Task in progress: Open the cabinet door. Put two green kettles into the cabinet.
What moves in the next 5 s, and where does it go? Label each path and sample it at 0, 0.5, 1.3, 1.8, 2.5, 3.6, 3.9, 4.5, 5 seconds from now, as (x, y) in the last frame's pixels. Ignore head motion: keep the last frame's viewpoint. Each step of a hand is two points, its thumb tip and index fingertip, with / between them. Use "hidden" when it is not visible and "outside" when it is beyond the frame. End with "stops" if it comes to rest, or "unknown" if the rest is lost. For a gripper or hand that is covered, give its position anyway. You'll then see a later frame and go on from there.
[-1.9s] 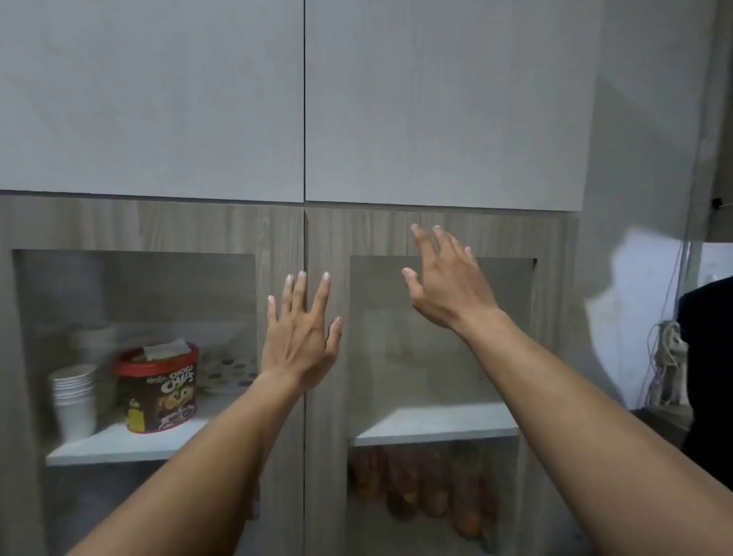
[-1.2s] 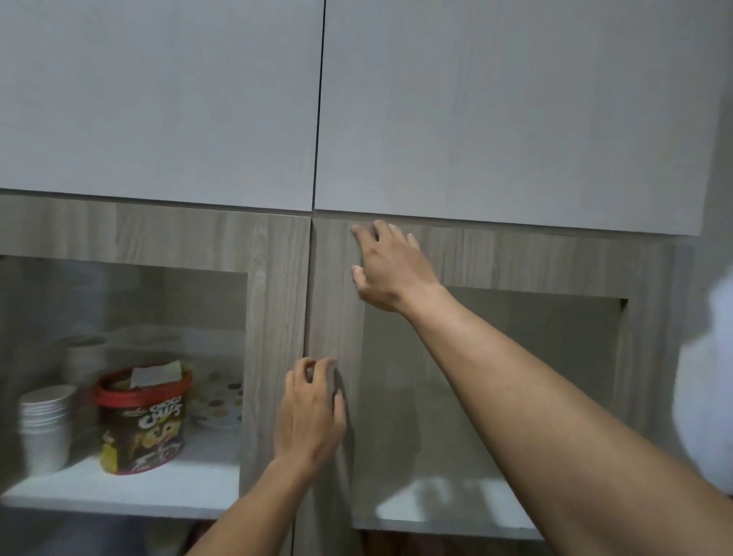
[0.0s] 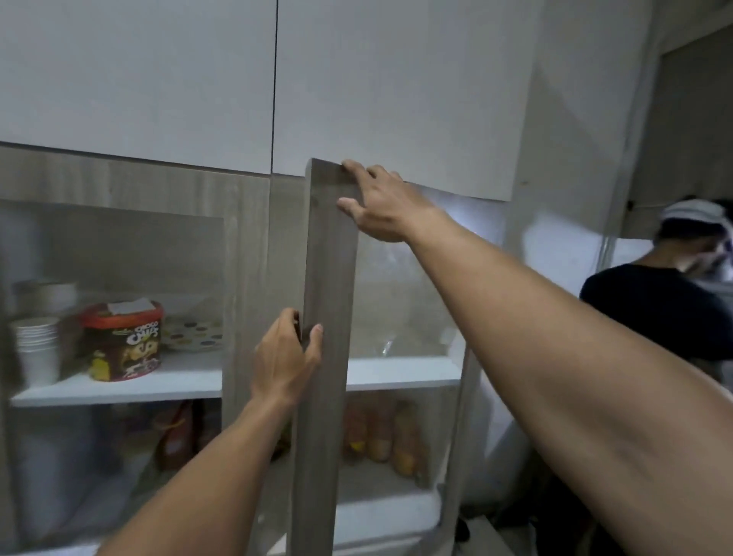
wood-framed glass cabinet door: (389, 373) (458, 427) (585, 444) (589, 408) stops
left hand: (318, 324)/(305, 327) (475, 388)/(451, 387) outside outside outside (63, 445)/(30, 401) outside outside outside
right hand: (341, 197)/(348, 163) (480, 193)/(497, 146) outside outside outside (153, 375)/(164, 320) outside outside outside

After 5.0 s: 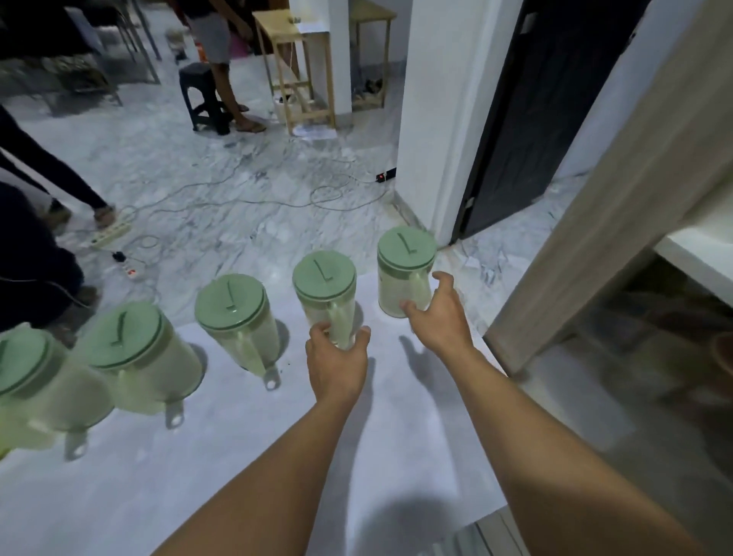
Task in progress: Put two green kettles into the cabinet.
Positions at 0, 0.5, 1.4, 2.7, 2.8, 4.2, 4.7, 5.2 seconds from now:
pale green lidded kettle: (405, 271) (406, 271) (470, 283) hidden hidden hidden hidden hidden
pale green lidded kettle: (326, 296) (326, 290) (345, 254) hidden hidden hidden hidden hidden
left hand: (365, 326)/(332, 323) (352, 312)/(354, 319) (352, 292)/(343, 322) unknown
right hand: (402, 302)/(431, 276) (401, 290)/(406, 292) (470, 295)/(475, 310) unknown

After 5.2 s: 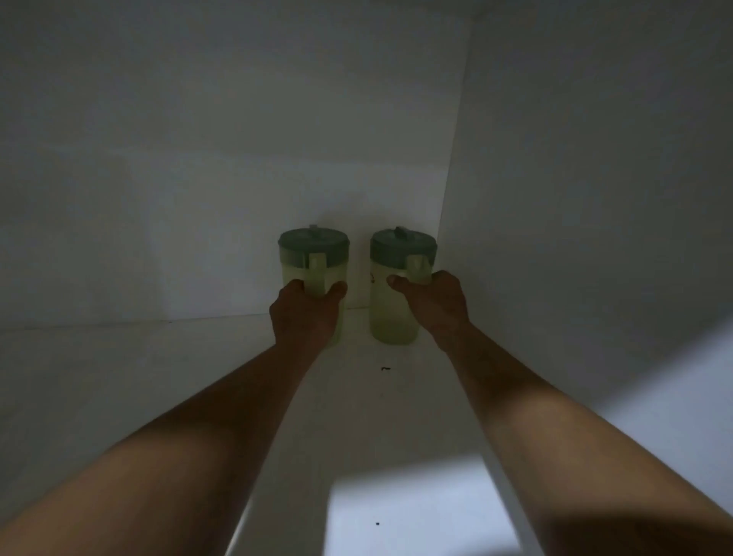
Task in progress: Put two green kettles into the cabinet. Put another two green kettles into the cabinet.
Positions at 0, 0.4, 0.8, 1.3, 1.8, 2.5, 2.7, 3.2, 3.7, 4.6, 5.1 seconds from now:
left hand: (342, 279)/(315, 289) (318, 299)/(265, 270) (254, 417)/(203, 283) unknown
right hand: (387, 273)/(411, 285) (415, 274)/(468, 245) (467, 397)/(561, 268) unknown

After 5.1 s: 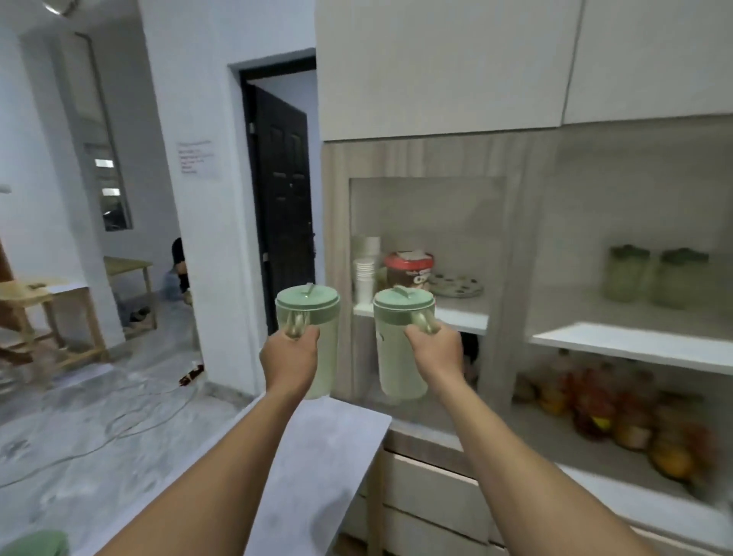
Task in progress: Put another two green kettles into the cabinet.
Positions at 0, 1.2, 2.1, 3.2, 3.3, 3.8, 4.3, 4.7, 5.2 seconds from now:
pale green lidded kettle: (403, 342) (732, 313) (626, 279) (584, 272) stops
pale green lidded kettle: (308, 339) (626, 286) (575, 260) (543, 267) stops
left hand: (309, 329)/(310, 348) (637, 273)/(640, 284) (587, 248)/(583, 259) (559, 258)/(553, 265) (562, 259)/(548, 266) (592, 256)/(567, 248) (627, 238)/(607, 230) (537, 248)/(511, 232) (352, 314)/(317, 292)
right hand: (408, 328)/(409, 334) outside (632, 271)/(637, 274) (590, 262)/(592, 266) (588, 260)/(594, 265) (624, 262)/(631, 262) (668, 233)/(682, 233) (585, 228)/(597, 210) (405, 272)/(406, 244)

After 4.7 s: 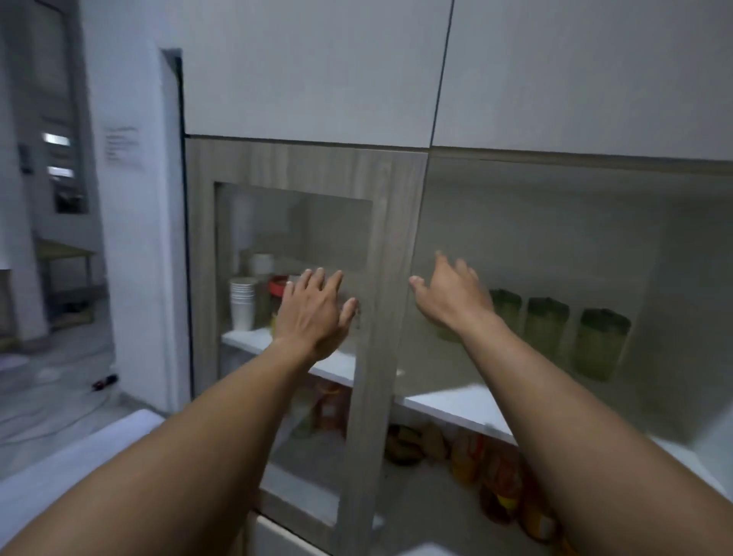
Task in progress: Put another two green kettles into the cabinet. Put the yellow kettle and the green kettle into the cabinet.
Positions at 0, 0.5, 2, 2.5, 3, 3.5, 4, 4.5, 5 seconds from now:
pale green lidded kettle: hidden outside outside outside outside outside (138, 555) (552, 529) (592, 413)
large yellow kettle: hidden hidden outside outside outside outside outside (269, 489) (445, 365)
left hand: (353, 295)/(336, 270) outside outside outside outside outside outside (341, 366)/(315, 420) (462, 315)/(451, 344)
right hand: (414, 275)/(442, 254) (90, 313)/(139, 271) outside outside outside outside (173, 508)/(182, 525) (574, 491)/(575, 523) (607, 395)/(607, 412)

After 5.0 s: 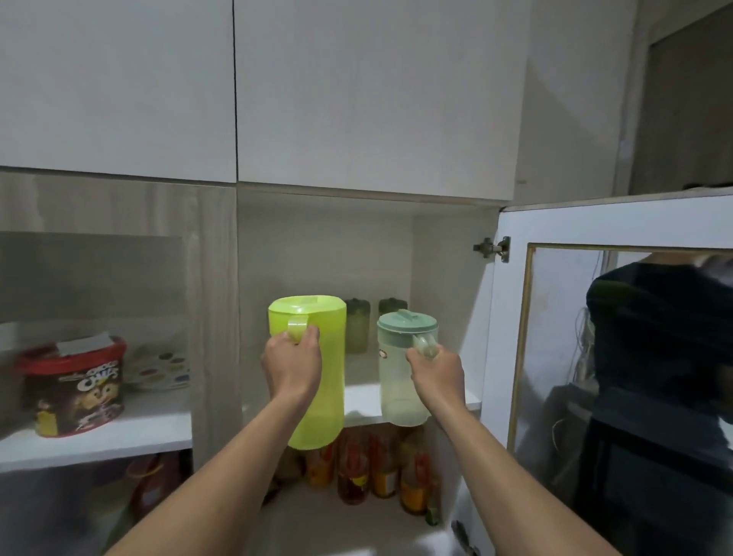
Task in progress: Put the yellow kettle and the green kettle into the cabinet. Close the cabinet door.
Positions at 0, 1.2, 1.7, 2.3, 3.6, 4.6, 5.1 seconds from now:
wood-framed glass cabinet door: (613, 384) (613, 384) (613, 384) (613, 384) (613, 384) (676, 362) (622, 452)
pale green lidded kettle: (407, 367) (406, 332) (408, 331) (410, 329) hidden hidden hidden
large yellow kettle: (309, 369) (367, 313) (377, 310) (375, 310) (375, 310) hidden hidden
left hand: (309, 326)/(307, 352) (364, 309)/(363, 323) (378, 310)/(377, 320) (382, 308)/(363, 305) (600, 221)/(595, 213) outside (707, 76)/(693, 139)
right hand: (411, 352)/(414, 363) (408, 326)/(408, 334) (410, 327)/(412, 333) (401, 327)/(424, 328) (722, 218)/outside outside outside

